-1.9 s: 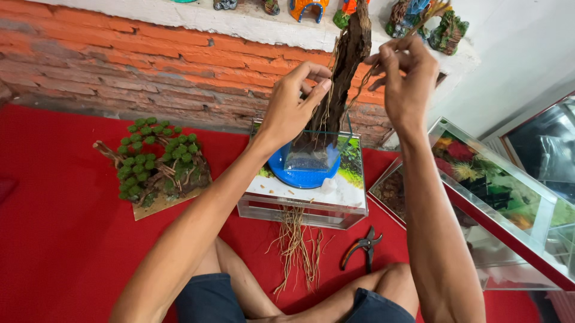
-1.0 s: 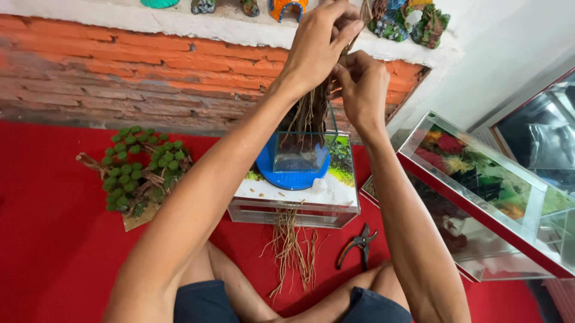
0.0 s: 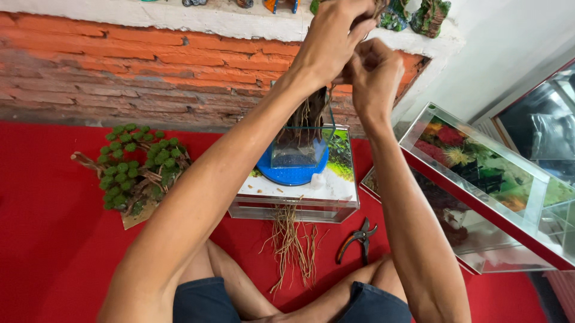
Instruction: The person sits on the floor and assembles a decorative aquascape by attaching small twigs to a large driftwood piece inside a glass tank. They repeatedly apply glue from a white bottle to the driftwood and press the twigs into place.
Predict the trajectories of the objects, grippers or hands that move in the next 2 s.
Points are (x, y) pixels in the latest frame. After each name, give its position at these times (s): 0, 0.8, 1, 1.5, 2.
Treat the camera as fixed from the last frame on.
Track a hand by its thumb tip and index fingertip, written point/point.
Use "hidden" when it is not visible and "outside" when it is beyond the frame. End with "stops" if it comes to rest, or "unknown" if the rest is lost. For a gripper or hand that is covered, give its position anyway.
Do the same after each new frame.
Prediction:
long thin twig: (336, 81) (340, 70) (340, 65) (340, 74) (344, 64)
left hand: (376, 22)/(360, 30) (383, 2)/(360, 27) (368, 8)/(355, 27) outside/(360, 17) (377, 13)/(358, 28)
right hand: (347, 48)/(350, 63) (365, 20)/(359, 30) (368, 19)/(354, 24) (357, 36)/(356, 49) (341, 60)/(340, 72)

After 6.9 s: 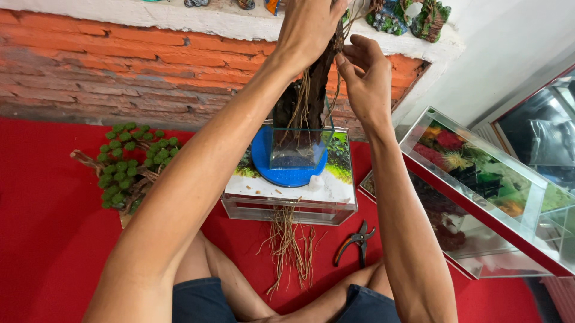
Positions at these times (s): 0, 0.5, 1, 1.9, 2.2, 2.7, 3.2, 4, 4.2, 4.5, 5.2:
long thin twig: (340, 72) (344, 79) (341, 87) (333, 103) stops
right hand: (340, 55)/(351, 37) (341, 59)/(351, 44) (337, 108)/(340, 116) (282, 197)/(282, 195) (281, 199)/(282, 198) (279, 212)/(279, 209) (287, 211)/(285, 210) stops

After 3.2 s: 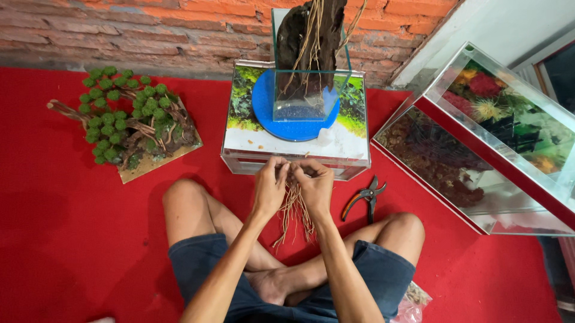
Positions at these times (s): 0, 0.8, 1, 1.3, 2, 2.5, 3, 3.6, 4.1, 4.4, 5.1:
long thin twig: (358, 16) (358, 16) (358, 16) (358, 16) (358, 16) (358, 16) (358, 16) (358, 16) (358, 16) (358, 16) outside
white glue bottle: (325, 136) (325, 136) (325, 136) (325, 136) (325, 136) (325, 136) (325, 136) (327, 137) (350, 96) (381, 6) outside
left hand: (287, 167)/(288, 164) (292, 166)/(292, 164) (293, 166)/(295, 165) (292, 168)/(294, 168) (294, 165)/(297, 166) (291, 161)/(294, 162) (297, 156)/(298, 155) (302, 133)/(303, 132) (322, 44)/(325, 39) outside outside
right hand: (293, 166)/(291, 165) (296, 165)/(294, 163) (295, 164)/(293, 163) (298, 166)/(295, 166) (296, 167)/(294, 167) (297, 164)/(296, 163) (304, 156)/(303, 155) (320, 140)/(331, 131) (339, 99)/(357, 91) (362, 9)/(381, 5) outside

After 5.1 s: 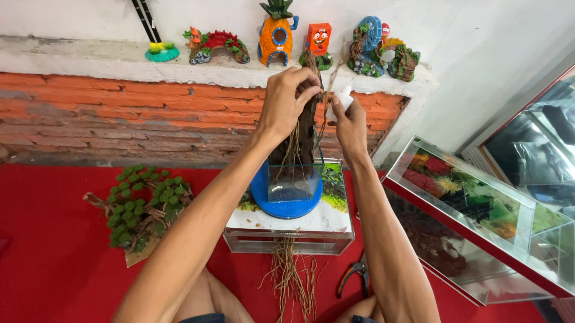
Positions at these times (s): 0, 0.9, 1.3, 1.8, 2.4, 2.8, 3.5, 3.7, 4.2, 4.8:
white glue bottle: (341, 104) (333, 100) (335, 108) (335, 112) (332, 111) (332, 113) (339, 102) (343, 94) (342, 93) (344, 89)
left hand: (321, 85)/(321, 84) (328, 85)/(324, 81) (327, 87)/(326, 80) (326, 88)/(324, 81) (329, 87)/(324, 82) (329, 86)/(328, 68) (327, 83)/(328, 78) (327, 82)/(327, 77) (326, 81)/(327, 78) (334, 74)/(331, 71)
right hand: (335, 96)/(334, 101) (329, 91)/(328, 101) (331, 100)/(327, 108) (329, 109)/(325, 106) (325, 110)/(325, 107) (324, 112)/(326, 113) (329, 96)/(331, 96) (331, 86)/(333, 87) stops

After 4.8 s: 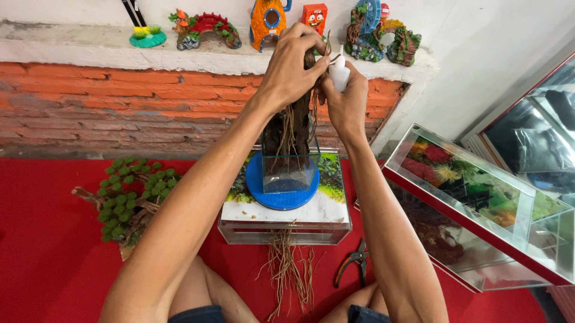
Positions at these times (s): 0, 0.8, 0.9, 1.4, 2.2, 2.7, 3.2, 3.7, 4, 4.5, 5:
white glue bottle: (339, 74) (342, 74) (342, 74) (342, 80) (349, 91) (356, 82) (354, 75) (352, 71) (352, 72) (357, 82) (354, 79)
right hand: (325, 74)/(326, 77) (324, 77)/(324, 77) (323, 77)/(323, 80) (321, 79)/(318, 77) (338, 89)/(350, 96) (340, 81)/(352, 80) (341, 75)/(347, 74) (337, 73)/(350, 76) (336, 74)/(349, 76) (347, 81)/(351, 82) (343, 78)/(349, 78)

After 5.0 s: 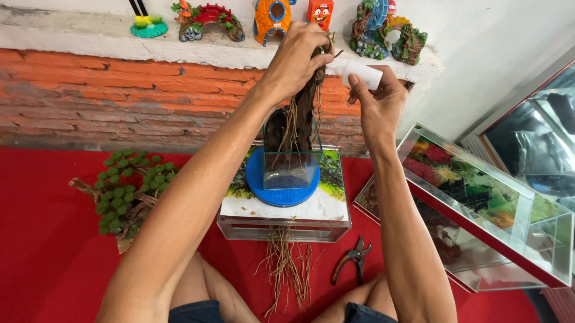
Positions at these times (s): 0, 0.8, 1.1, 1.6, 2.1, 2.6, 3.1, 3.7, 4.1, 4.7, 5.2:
long thin twig: (320, 84) (320, 85) (320, 86) (320, 86) (320, 87) (320, 86) (320, 87) (320, 86) (317, 100) stops
white glue bottle: (361, 75) (348, 99) (348, 105) (347, 105) (346, 106) (346, 104) (344, 105) (345, 105) (343, 107) (317, 186) (310, 208)
left hand: (336, 61)/(330, 50) (334, 61)/(331, 49) (335, 61)/(331, 52) (336, 60)/(331, 52) (335, 60)/(330, 52) (336, 59)/(330, 51) (335, 60)/(331, 53) (337, 63)/(329, 46) (330, 63)/(319, 11) (282, 195)/(282, 177) (280, 281)/(280, 274)
right hand: (350, 74)/(356, 74) (345, 95)/(354, 96) (344, 102)/(355, 103) (344, 101)/(354, 102) (343, 103)/(355, 102) (342, 101)/(353, 101) (342, 102)/(352, 101) (342, 102)/(352, 102) (339, 104)/(350, 104) (312, 190)/(324, 173) (306, 211)/(314, 200)

